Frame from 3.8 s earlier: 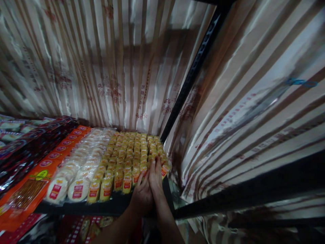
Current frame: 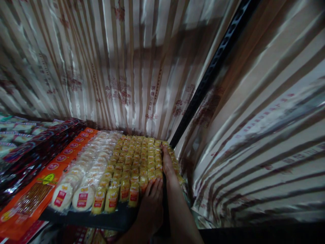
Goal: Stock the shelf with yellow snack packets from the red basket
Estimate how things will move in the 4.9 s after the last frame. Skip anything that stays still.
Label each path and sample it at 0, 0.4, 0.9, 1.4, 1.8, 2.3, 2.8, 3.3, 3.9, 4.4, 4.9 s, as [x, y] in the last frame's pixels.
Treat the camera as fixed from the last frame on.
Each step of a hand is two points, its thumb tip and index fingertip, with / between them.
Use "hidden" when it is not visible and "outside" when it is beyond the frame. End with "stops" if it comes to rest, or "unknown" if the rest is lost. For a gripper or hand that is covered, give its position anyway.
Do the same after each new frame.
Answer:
right hand: [164, 145]/[157, 144] [164, 146]/[155, 147] [163, 147]/[154, 147] [163, 147]/[159, 146] [162, 151]/[161, 149] [160, 153]/[162, 150] [159, 153]/[160, 151] [160, 153]/[161, 150] [162, 157]/[160, 157] [163, 156]/[160, 155] [165, 154]/[162, 154]

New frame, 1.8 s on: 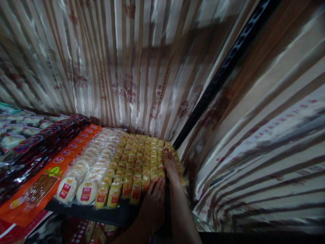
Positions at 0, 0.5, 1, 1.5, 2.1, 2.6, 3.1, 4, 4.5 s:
row of yellow snack packets: [177, 161] [176, 162] [177, 163] [177, 162] [177, 163] [176, 163] [177, 162] [173, 162] [170, 165]
right hand: [166, 151]/[165, 149] [163, 153]/[166, 150] [162, 153]/[163, 151] [164, 152]/[164, 150] [166, 157]/[163, 157] [166, 156]/[163, 155] [168, 154]/[165, 154] [169, 159]/[167, 155] [180, 168]/[176, 159]

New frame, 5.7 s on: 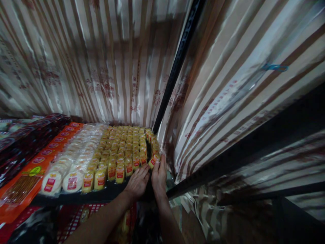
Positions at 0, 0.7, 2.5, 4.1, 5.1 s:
row of yellow snack packets: [154, 146] [155, 144] [149, 142] [150, 143] hidden
left hand: [148, 178]/[151, 173] [152, 174]/[155, 163] [150, 171]/[152, 160] [151, 172]/[154, 162] [153, 172]/[155, 162]
right hand: [158, 161]/[162, 154] [160, 153]/[163, 149] [155, 148]/[152, 145] [158, 136]/[152, 135] unknown

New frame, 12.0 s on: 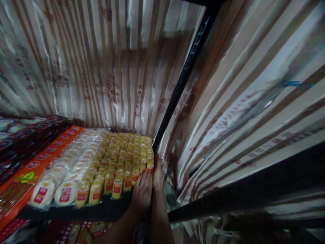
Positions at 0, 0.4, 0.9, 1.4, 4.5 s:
left hand: [150, 186]/[152, 175] [151, 186]/[152, 176] [152, 186]/[154, 175] [152, 186]/[153, 175] [91, 231]/[91, 234]
right hand: [155, 156]/[156, 153] [159, 165]/[157, 159] [154, 167]/[154, 162] [154, 167]/[156, 162] [93, 232]/[88, 235]

